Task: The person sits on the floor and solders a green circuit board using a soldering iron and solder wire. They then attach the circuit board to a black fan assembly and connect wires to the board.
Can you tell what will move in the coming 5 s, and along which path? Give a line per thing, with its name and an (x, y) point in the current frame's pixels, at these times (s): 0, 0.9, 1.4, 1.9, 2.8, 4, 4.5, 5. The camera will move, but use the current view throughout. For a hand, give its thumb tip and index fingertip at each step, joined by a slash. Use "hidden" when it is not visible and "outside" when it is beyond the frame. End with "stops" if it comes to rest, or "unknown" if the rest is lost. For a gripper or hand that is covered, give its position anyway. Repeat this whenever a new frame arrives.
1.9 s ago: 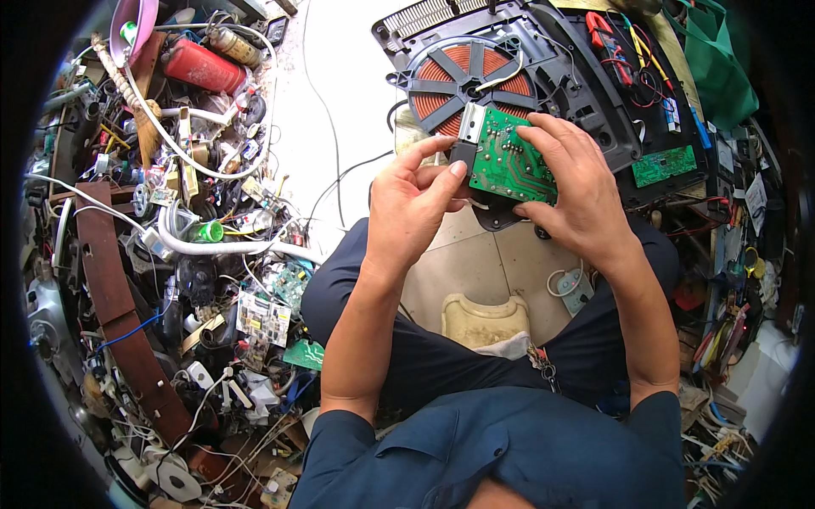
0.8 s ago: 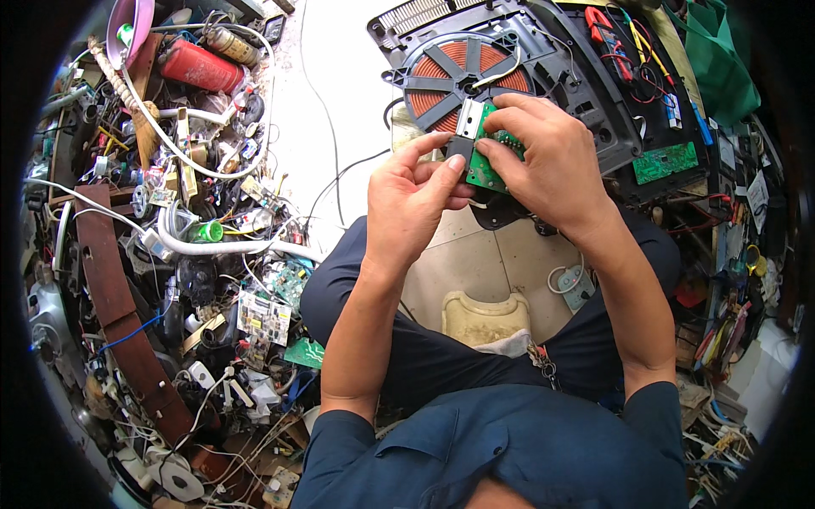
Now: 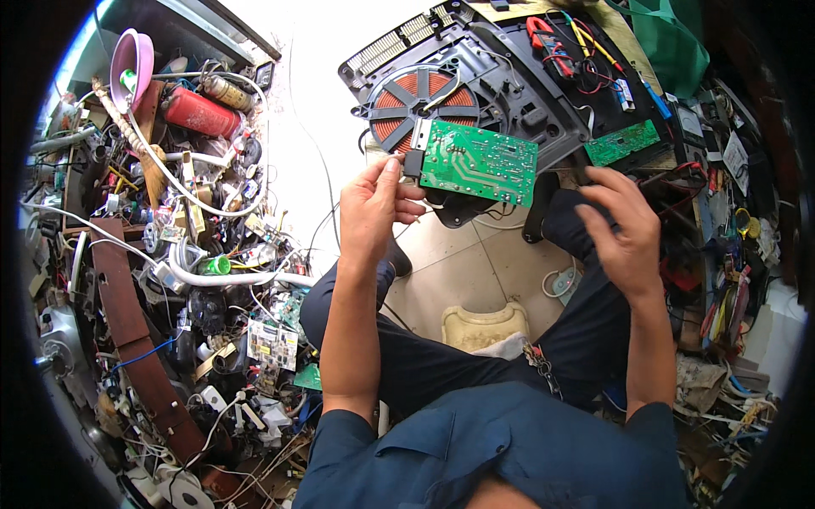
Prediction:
black-handled soldering iron: hidden hidden hidden hidden (773, 345) (726, 251) (763, 295) (717, 324)
orange spool of solder wire: hidden hidden hidden hidden (737, 276) hidden (746, 288) (685, 325)
left hand: (394, 162)/(406, 158) (327, 166)/(324, 156) (529, 280)/(532, 260) (616, 255)/(616, 239) (629, 248)/(625, 232) (642, 308)/(648, 295) (672, 330)/(677, 313) (673, 338)/(675, 288)
right hand: (588, 209)/(592, 192) (733, 335)/(726, 327) (745, 308)/(742, 307) (748, 319)/(749, 311) (765, 374)/(769, 359) (725, 268)/(732, 261) (736, 292)/(748, 289) (660, 365)/(682, 369)

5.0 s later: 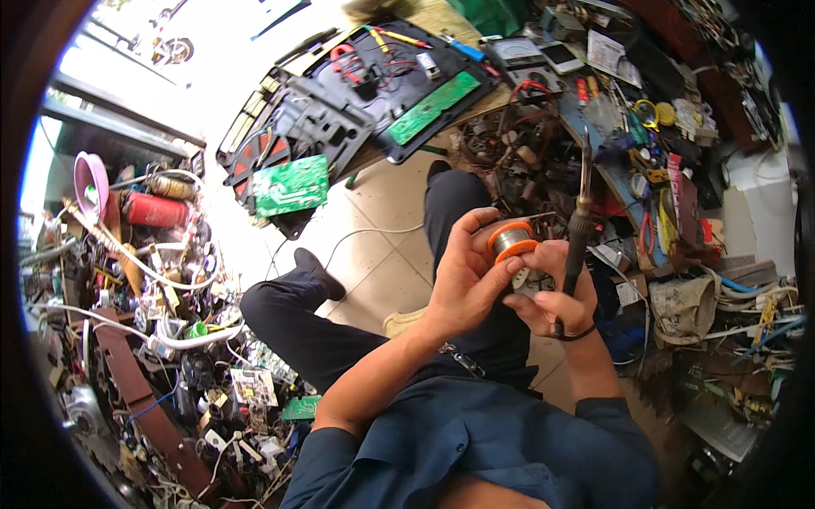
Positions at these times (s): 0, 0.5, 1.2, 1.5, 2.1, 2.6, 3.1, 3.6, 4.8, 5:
black-handled soldering iron: (579, 223) (393, 157) (305, 148) (305, 153) (308, 164) (336, 159) (350, 153) (338, 172) (325, 179) (333, 179)
orange spool of solder wire: (512, 242) (345, 253) (284, 232) (284, 230) (288, 232) (318, 237) (305, 236) (321, 245) (324, 251) (327, 254)
left hand: (518, 263)/(496, 209) (372, 279)/(347, 239) (314, 247)/(296, 220) (286, 235)/(306, 219) (292, 235)/(324, 216) (332, 251)/(328, 227) (331, 246)/(315, 221) (343, 257)/(330, 233) (358, 261)/(346, 246) (357, 262)/(349, 244)
right hand: (517, 298)/(540, 293) (389, 248)/(393, 233) (320, 225)/(301, 216) (317, 230)/(303, 216) (323, 239)/(300, 221) (345, 236)/(330, 219) (357, 242)/(343, 214) (342, 257)/(343, 221) (343, 234)/(334, 219) (353, 236)/(343, 224)

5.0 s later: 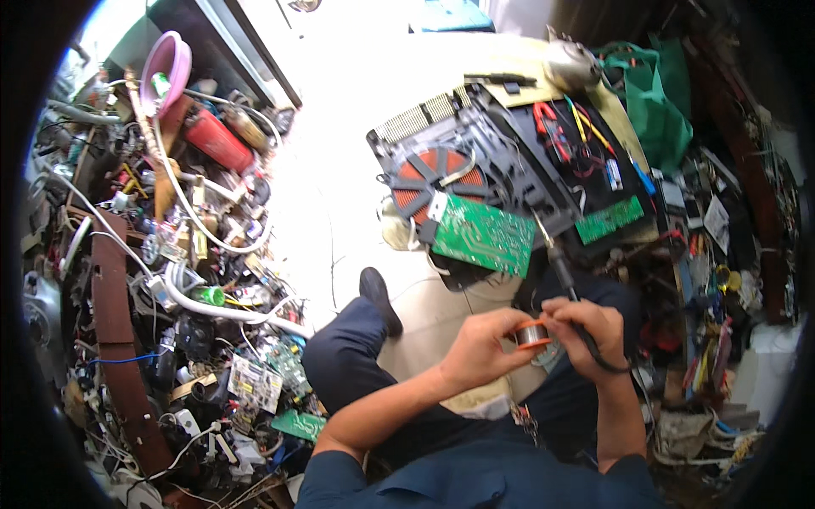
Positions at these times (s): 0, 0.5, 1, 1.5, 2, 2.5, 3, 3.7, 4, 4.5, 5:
black-handled soldering iron: (558, 261) (560, 267) (585, 253) (648, 241) (656, 189) (637, 189) (628, 179) (628, 179) (626, 181) (580, 232) (508, 249)
orange spool of solder wire: (531, 336) (531, 332) (518, 325) (510, 330) (522, 337) (514, 331) (496, 328) (385, 304) (384, 304) (385, 305) (386, 315)
left hand: (540, 347)/(534, 326) (530, 349)/(530, 322) (527, 342)/(523, 314) (526, 339)/(522, 310) (518, 303)/(540, 320) (533, 344)/(529, 330) (513, 342)/(524, 311) (407, 293)/(419, 281) (406, 295)/(416, 284) (408, 296)/(417, 288) (410, 312)/(418, 302)
right hand: (551, 323)/(559, 313) (557, 323)/(556, 311) (565, 319)/(575, 300) (615, 295)/(634, 277) (669, 198)/(661, 191) (650, 189)/(645, 191) (638, 179)/(636, 177) (642, 180)/(640, 175) (644, 182)/(643, 180) (621, 248)/(621, 236) (545, 261)/(547, 245)

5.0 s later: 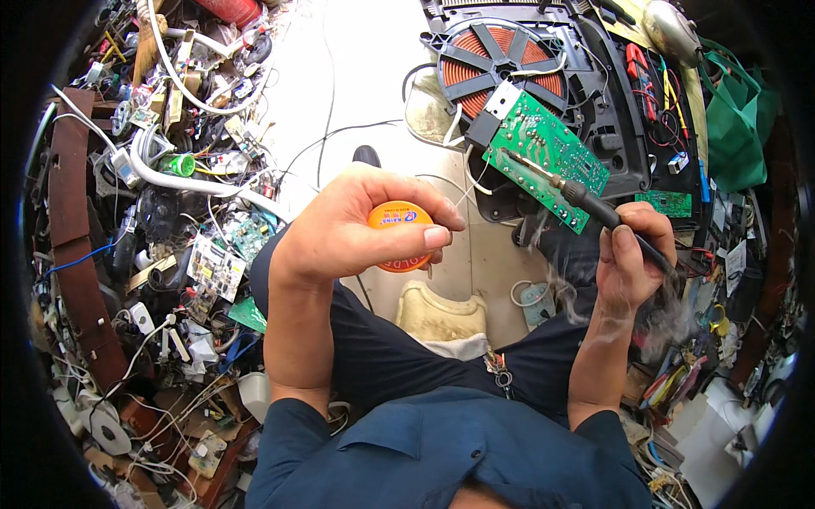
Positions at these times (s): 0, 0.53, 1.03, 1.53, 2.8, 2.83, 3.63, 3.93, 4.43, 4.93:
black-handled soldering iron: (579, 196) (573, 191) (571, 188) (571, 189) (574, 185) stops
orange spool of solder wire: (401, 235) (403, 235) (404, 233) (406, 231) (403, 214) (403, 213) (399, 203) (395, 201) (390, 205) (384, 179)
left hand: (438, 243)/(450, 228) (441, 242)/(453, 227) (442, 237)/(454, 225) (445, 235)/(454, 223) (447, 207)/(458, 199) (447, 206)/(458, 199) (434, 182)/(456, 185) (432, 179)/(453, 184) (429, 197)/(444, 187) (430, 207)/(431, 127)
right hand: (618, 233)/(628, 215) (616, 221)/(623, 206) (617, 216)/(619, 204) (617, 213)/(619, 202) (615, 219)/(622, 197) (615, 219)/(622, 197) (616, 214)/(620, 190) (617, 212)/(621, 189) (617, 205)/(621, 184) (619, 205)/(620, 186)

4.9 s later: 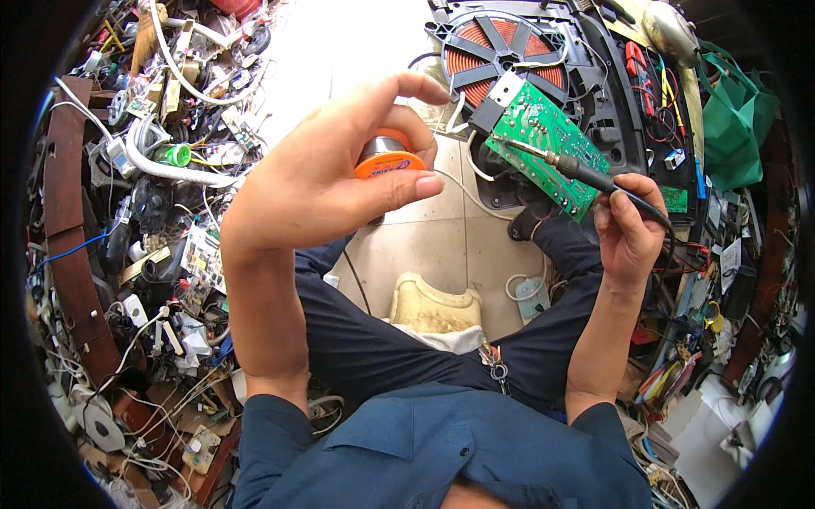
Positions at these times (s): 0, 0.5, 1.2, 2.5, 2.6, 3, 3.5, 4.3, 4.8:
orange spool of solder wire: (388, 160) (387, 169) (395, 163) (426, 160) (426, 161) (431, 159) (434, 152) stops
left hand: (435, 188)/(436, 111) (429, 153)/(433, 161) (435, 160)/(426, 164) (461, 168)/(440, 172) (462, 168)/(440, 173) (464, 167)/(442, 165) (468, 157)/(447, 163) (472, 152)/(451, 162) (474, 153)/(453, 162)

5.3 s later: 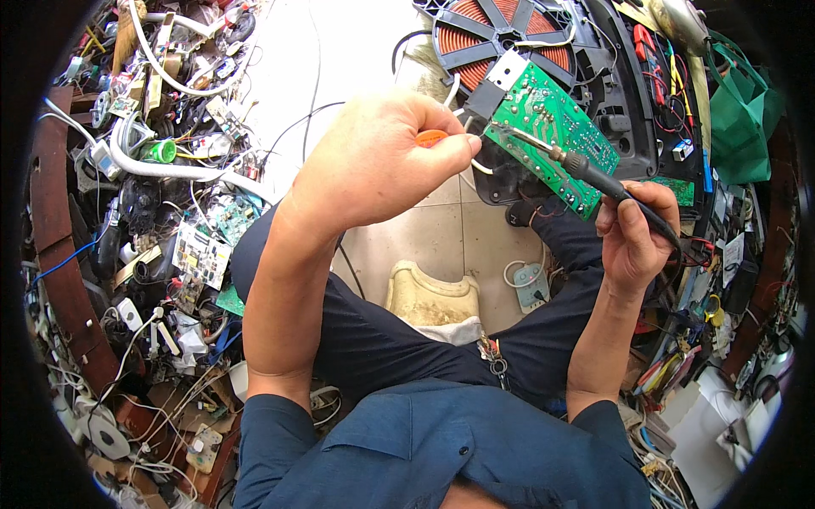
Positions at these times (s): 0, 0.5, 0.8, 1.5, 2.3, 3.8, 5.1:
black-handled soldering iron: (579, 167) (583, 166) (581, 168) (578, 167) (578, 167) (576, 167) (685, 194)
orange spool of solder wire: (430, 139) (431, 137) (431, 141) (431, 141) (431, 141) (412, 148) (555, 317)
left hand: (471, 144)/(444, 151) (473, 143)/(448, 151) (477, 144)/(452, 154) (475, 142)/(451, 154) (472, 144)/(449, 155) (451, 133)/(440, 146) (585, 311)/(591, 304)
right hand: (625, 206)/(634, 186) (626, 206)/(637, 185) (626, 208)/(636, 187) (625, 204)/(634, 184) (624, 204)/(632, 185) (623, 206)/(632, 183) (618, 286)/(686, 244)

